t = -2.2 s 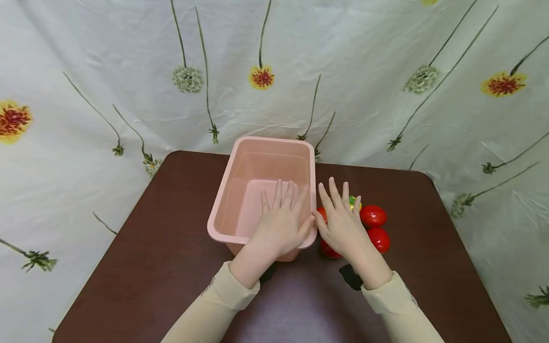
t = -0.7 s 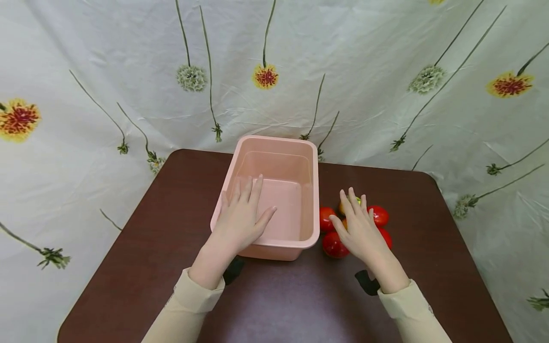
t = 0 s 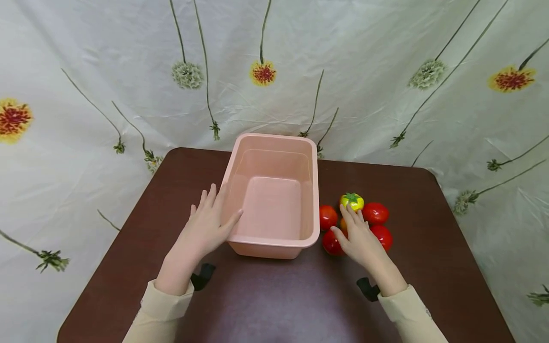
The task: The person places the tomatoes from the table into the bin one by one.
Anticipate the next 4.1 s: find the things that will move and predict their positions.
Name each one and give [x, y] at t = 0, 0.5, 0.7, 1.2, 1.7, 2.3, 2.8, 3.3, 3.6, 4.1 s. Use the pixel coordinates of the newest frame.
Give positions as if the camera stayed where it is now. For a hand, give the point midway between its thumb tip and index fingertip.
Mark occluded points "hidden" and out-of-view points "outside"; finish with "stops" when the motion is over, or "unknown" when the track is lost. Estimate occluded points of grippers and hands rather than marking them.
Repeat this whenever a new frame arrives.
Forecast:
red tomato with yellow top: [335, 243] [335, 243] [335, 243] [331, 243] [327, 248] [332, 225] [335, 208] [335, 189] [323, 178] [295, 174]
left hand: [224, 195] [221, 202] [221, 205] [223, 208] stops
right hand: [325, 216] [321, 228] [319, 233] [318, 240] [314, 247] [318, 223] [327, 205] [328, 187] [317, 177] [288, 175]

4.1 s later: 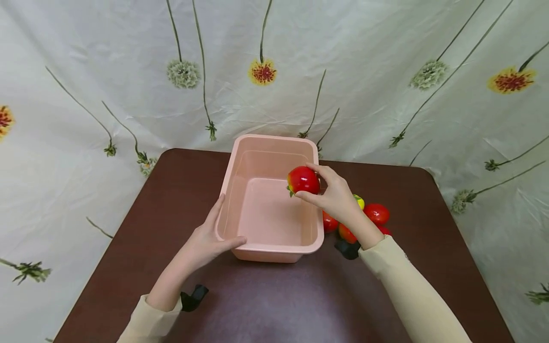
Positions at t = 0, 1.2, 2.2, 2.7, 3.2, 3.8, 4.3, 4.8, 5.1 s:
red tomato with yellow top: [303, 181] [294, 203] [272, 221] stops
right hand: [290, 178] [278, 204] [294, 190] [316, 186] [330, 192] [350, 204] [363, 215] [370, 225] [371, 228]

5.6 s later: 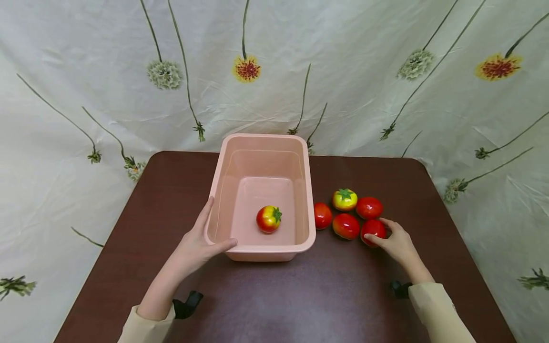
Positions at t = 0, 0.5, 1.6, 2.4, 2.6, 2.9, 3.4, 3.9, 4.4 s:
round red tomato: [373, 232] [374, 233] [375, 217] [364, 203] [358, 197] [351, 192] [340, 183] [322, 175] [304, 175]
right hand: [363, 227] [361, 228] [365, 211] [354, 195] [349, 190] [342, 186] [332, 177] [312, 170] [293, 171]

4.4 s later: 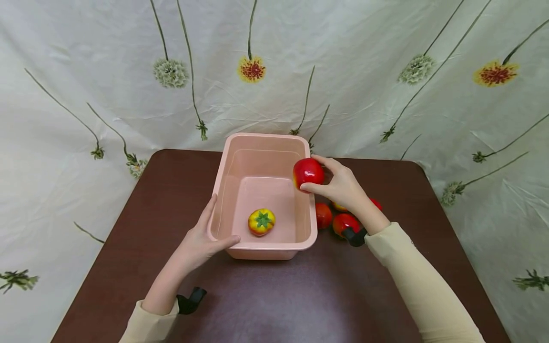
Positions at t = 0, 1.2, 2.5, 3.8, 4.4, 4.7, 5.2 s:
round red tomato: [309, 174] [288, 185] [282, 205] stops
right hand: [296, 170] [273, 183] [273, 195] [320, 172] [337, 191] [337, 195] [336, 205]

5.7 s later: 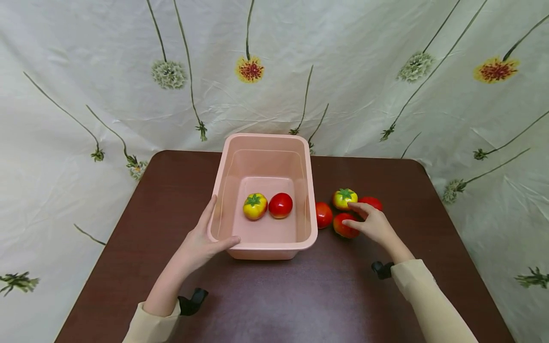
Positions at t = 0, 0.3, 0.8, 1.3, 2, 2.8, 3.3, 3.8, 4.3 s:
oval red and yellow tomato: [347, 225] [347, 225] [347, 225] [346, 224] [346, 225] [347, 224] [347, 219] [349, 215] [350, 207]
right hand: [335, 212] [335, 215] [334, 218] [332, 219] [332, 221] [333, 220] [335, 215] [338, 211] [339, 202]

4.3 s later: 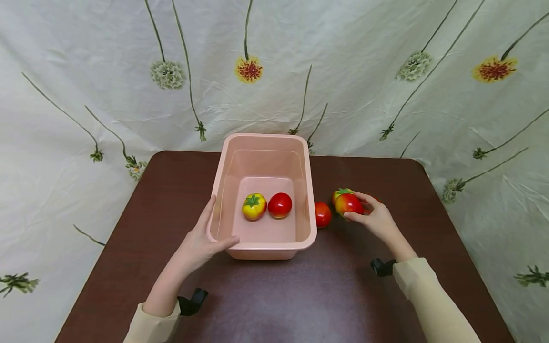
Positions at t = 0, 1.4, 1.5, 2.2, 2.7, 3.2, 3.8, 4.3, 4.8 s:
oval red and yellow tomato: [349, 207] [339, 178] [338, 176] [322, 170] [303, 175] [291, 187] [284, 197] [282, 203] [283, 207]
right hand: [338, 201] [329, 174] [327, 172] [311, 166] [292, 172] [277, 184] [270, 195] [268, 200] [268, 205]

